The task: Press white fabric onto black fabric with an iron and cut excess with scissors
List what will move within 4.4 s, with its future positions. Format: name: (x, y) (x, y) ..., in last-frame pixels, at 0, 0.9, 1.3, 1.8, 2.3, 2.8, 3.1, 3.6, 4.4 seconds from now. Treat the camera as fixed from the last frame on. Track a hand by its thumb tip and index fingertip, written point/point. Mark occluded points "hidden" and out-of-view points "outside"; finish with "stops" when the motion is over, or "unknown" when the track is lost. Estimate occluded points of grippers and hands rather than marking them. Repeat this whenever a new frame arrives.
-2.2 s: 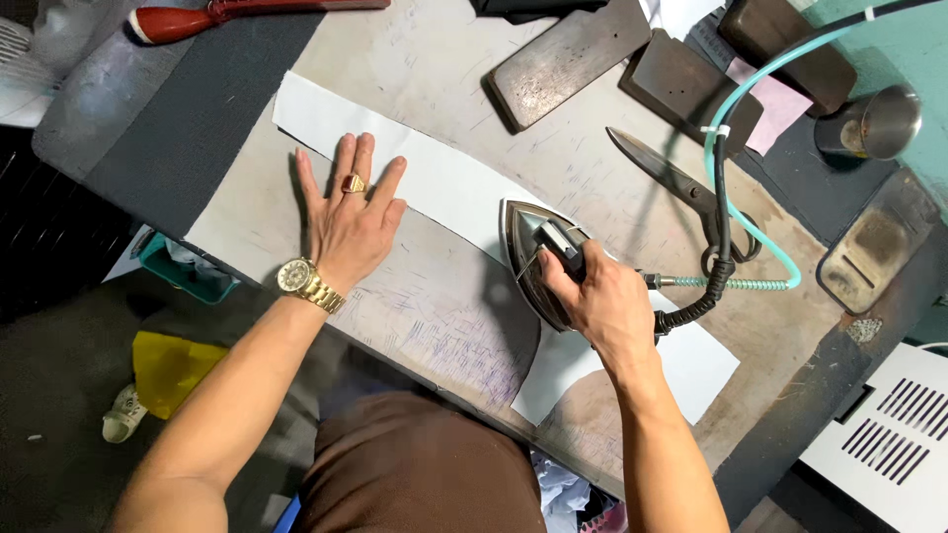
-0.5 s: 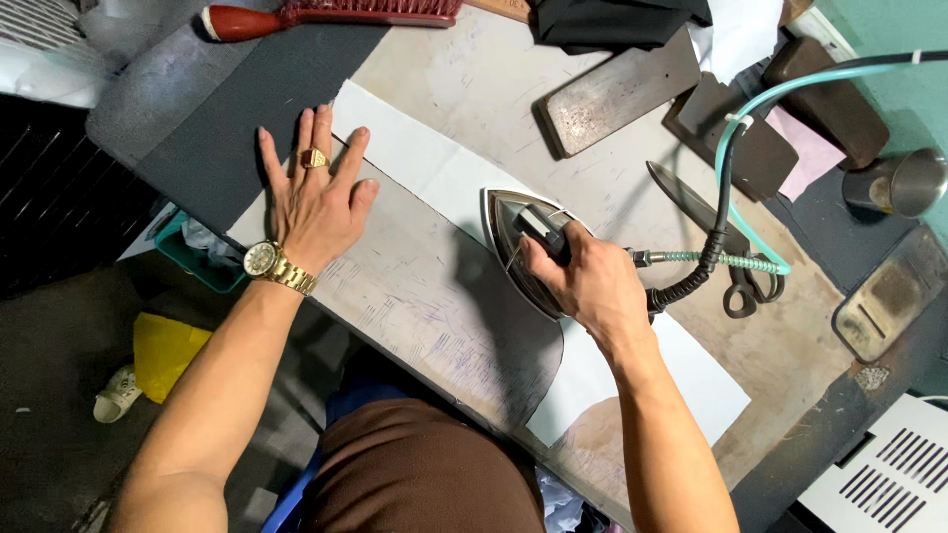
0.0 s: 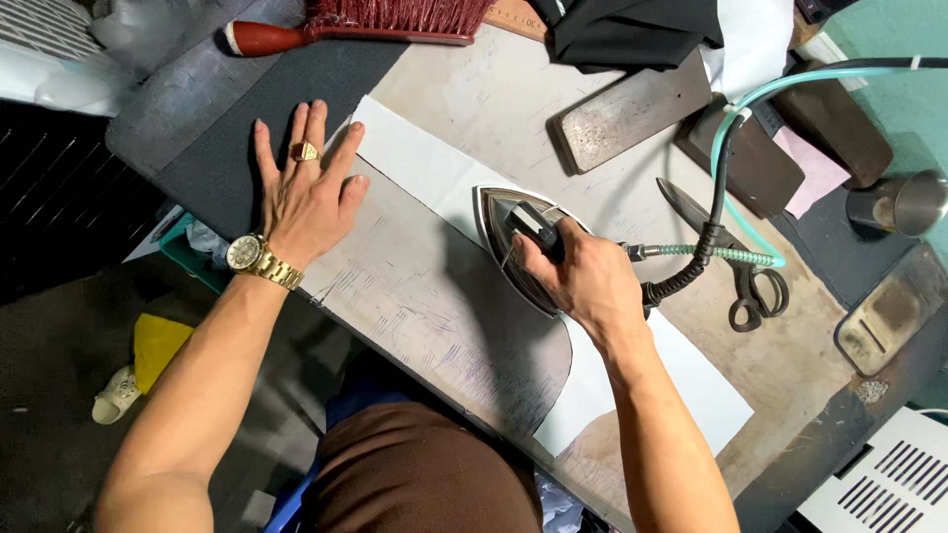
steam iron: (530, 246) (503, 219) (484, 206) (462, 193) (454, 185) (431, 168) (413, 160) (396, 147) (460, 199)
left hand: (364, 176)/(360, 127) (359, 173)/(355, 126) (355, 171)/(351, 124) (351, 168)/(355, 128) (312, 152)/(305, 110) (275, 133)/(265, 95) (270, 129)/(262, 93) (179, 127)/(186, 106) (166, 128)/(173, 107)
right hand: (521, 246)/(559, 258) (488, 219)/(531, 228) (469, 205)/(513, 215) (447, 190)/(493, 196) (439, 183)/(484, 189) (409, 160)/(458, 169) (390, 155)/(442, 163) (365, 135)/(423, 144) (442, 193)/(494, 203)

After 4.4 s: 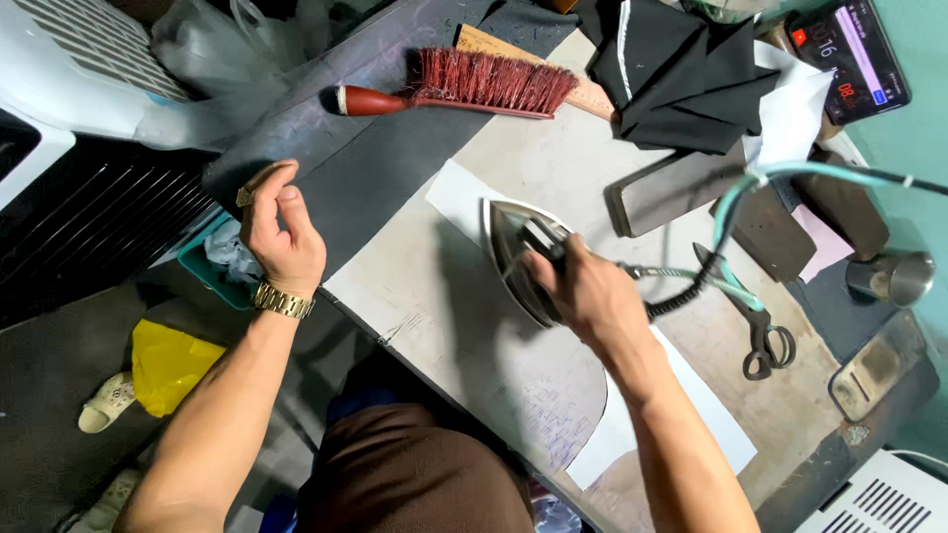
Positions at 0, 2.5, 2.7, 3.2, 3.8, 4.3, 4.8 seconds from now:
steam iron: (536, 261) (622, 443) (605, 463) (630, 435) (645, 384) stops
large tailor's scissors: (751, 311) (751, 311) (751, 311) (751, 311) (751, 311) (736, 306) (768, 522)
white and black T-shaped fabric piece: (630, 370) (630, 370) (630, 370) (630, 370) (625, 301) (638, 314) (611, 300)
right hand: (528, 258)/(566, 266) (639, 454)/(643, 470) (621, 484)/(626, 485) (657, 447)/(658, 451) (922, 444)/(886, 441) (751, 386)/(754, 379) (726, 530)/(733, 531)

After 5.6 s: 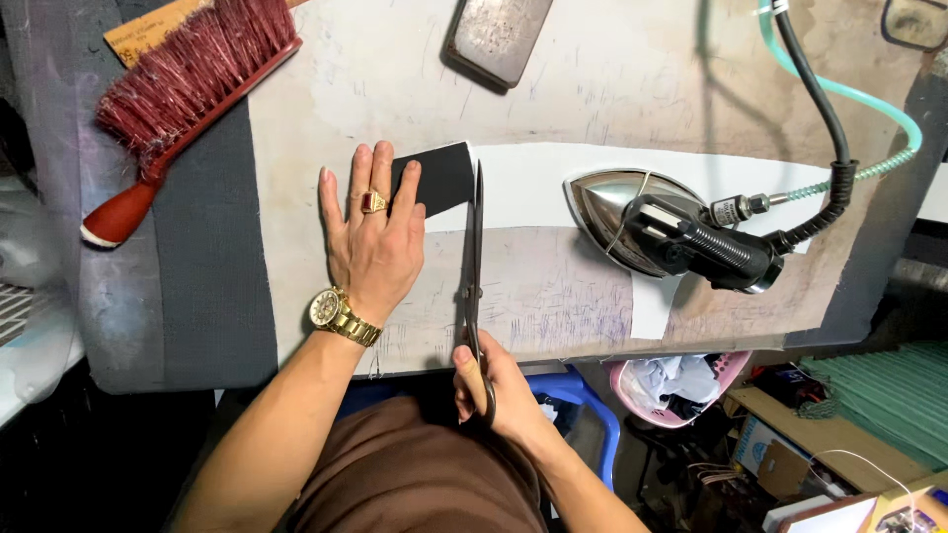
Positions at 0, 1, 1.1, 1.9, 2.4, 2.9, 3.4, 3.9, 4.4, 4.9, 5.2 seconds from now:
steam iron: (659, 230) (659, 230) (659, 230) (659, 230) (659, 230) (659, 230) (629, 222) (403, 191) (319, 208) (358, 186) (418, 185)
large tailor's scissors: (474, 293) (489, 271) (488, 270) (642, 340) (815, 290) (826, 261) stops
rectangular metal weight block: (499, 36) (499, 36) (499, 36) (499, 36) (499, 36) outside (235, 332) (220, 329) (220, 329) (211, 345) (213, 340)
white and black T-shaped fabric piece: (530, 185) (530, 185) (530, 185) (542, 197) (549, 202) stops
left hand: (417, 204)/(416, 162) (420, 202)/(416, 163) (420, 202)/(417, 162) (486, 187)/(467, 183) (381, 357)/(365, 382) (550, 74)/(526, 2) (299, 372)/(257, 367) (331, 447)/(327, 464) (221, 403)/(186, 394) (232, 379)/(184, 368) (225, 377)/(183, 363)
right hand: (454, 350)/(459, 364) (479, 331)/(476, 336) (481, 329)/(479, 336) (617, 409)/(591, 383) (768, 312)/(768, 332) (835, 294)/(845, 283) (634, 235)/(655, 217) (361, 211)/(419, 175) (256, 252)/(308, 208) (310, 221)/(360, 183) (390, 232)/(428, 198)

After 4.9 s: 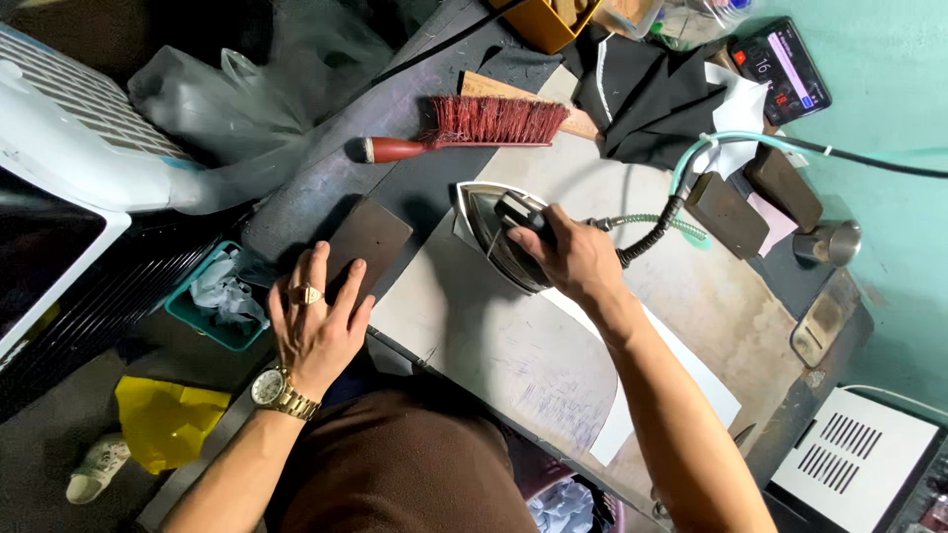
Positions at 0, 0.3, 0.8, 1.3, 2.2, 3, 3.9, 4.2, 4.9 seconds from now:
steam iron: (514, 234) (541, 257) (502, 235) (491, 225) (504, 225) stops
large tailor's scissors: (736, 441) (736, 441) (736, 441) (736, 441) (736, 441) (726, 469) (725, 477) stops
rectangular metal weight block: (353, 264) (357, 262) (357, 265) (352, 262) (337, 269) (398, 316) (536, 369) (540, 370) (544, 371)
white and black T-shaped fabric piece: (581, 311) (581, 311) (581, 311) (581, 311) (581, 311) (581, 311) (581, 311) (581, 311) (637, 333)
left hand: (369, 295)/(363, 265) (370, 290)/(364, 262) (374, 294)/(360, 262) (373, 298)/(360, 265) (303, 194)/(300, 180) (439, 355)/(438, 336) (551, 405)/(569, 382) stops
right hand: (517, 234)/(545, 234) (542, 271)/(571, 267) (492, 245)/(528, 238) (485, 234)/(525, 226) (616, 337)/(631, 330) (730, 465)/(734, 460) (744, 447)/(750, 451) (669, 442)/(662, 435) (658, 453)/(650, 442)

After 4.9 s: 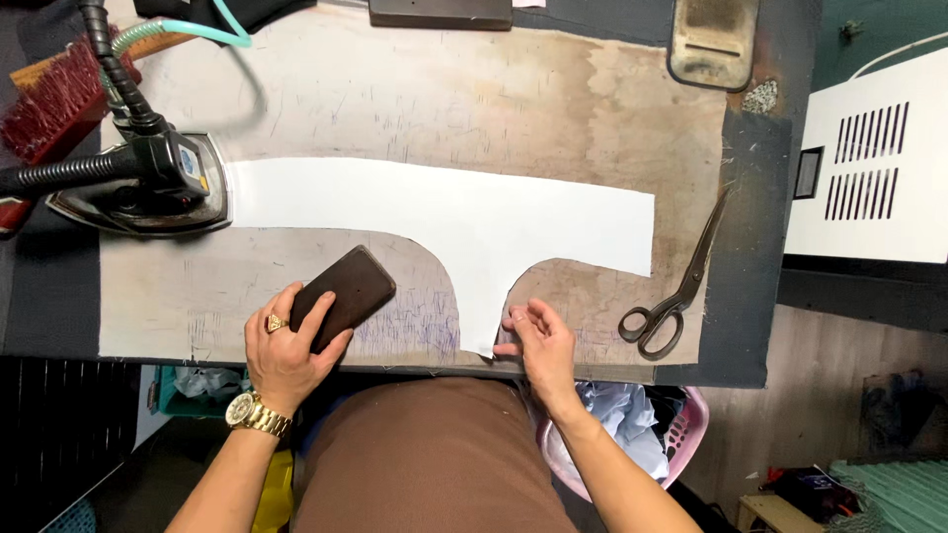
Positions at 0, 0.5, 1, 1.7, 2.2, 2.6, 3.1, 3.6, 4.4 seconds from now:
steam iron: (136, 184) (136, 184) (136, 184) (136, 184) (136, 184) (136, 184) (136, 184) (128, 186) (211, 99)
rectangular metal weight block: (339, 301) (338, 307) (338, 302) (228, 326) (240, 329) (240, 329) (240, 329) (244, 313) (90, 200)
red bristle brush: (52, 116) (52, 116) (52, 116) (52, 116) (52, 116) (60, 129) (5, 159) stops
left hand: (347, 329)/(333, 298) (346, 328)/(330, 298) (347, 327)/(331, 297) (250, 348)/(209, 324) (88, 306)/(88, 299) (4, 217)/outside (53, 294)/(28, 271) (240, 347)/(227, 298) (102, 233)/(61, 201)
right hand: (514, 314)/(526, 305) (493, 355)/(499, 349) (551, 254)/(564, 237) (532, 267)/(545, 258) (338, 223)/(329, 209) (271, 210)/(265, 199) (134, 179)/(120, 167) outside/(76, 172) (81, 77)/(178, 80)

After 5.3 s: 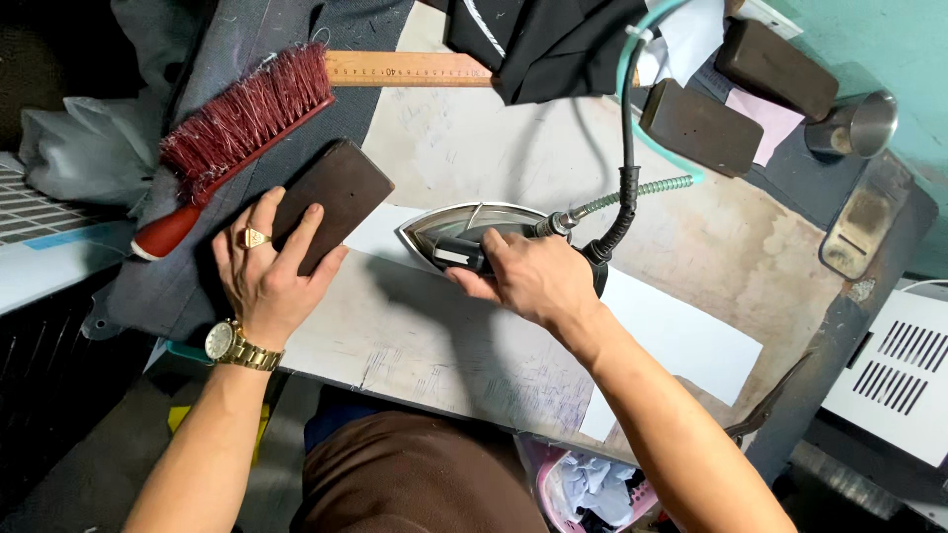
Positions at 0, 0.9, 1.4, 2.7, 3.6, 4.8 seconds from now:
rectangular metal weight block: (323, 207) (328, 206) (339, 247) (387, 341) (324, 267) (325, 268)
left hand: (344, 241)/(319, 209) (347, 243)/(321, 210) (357, 278)/(334, 249) (393, 378)/(388, 341) (350, 298)/(325, 270) (352, 297)/(325, 269)
right hand: (456, 277)/(494, 255) (453, 266)/(496, 247) (452, 266)/(499, 249) (446, 259)/(501, 241) (464, 271)/(504, 252) (463, 271)/(504, 253)

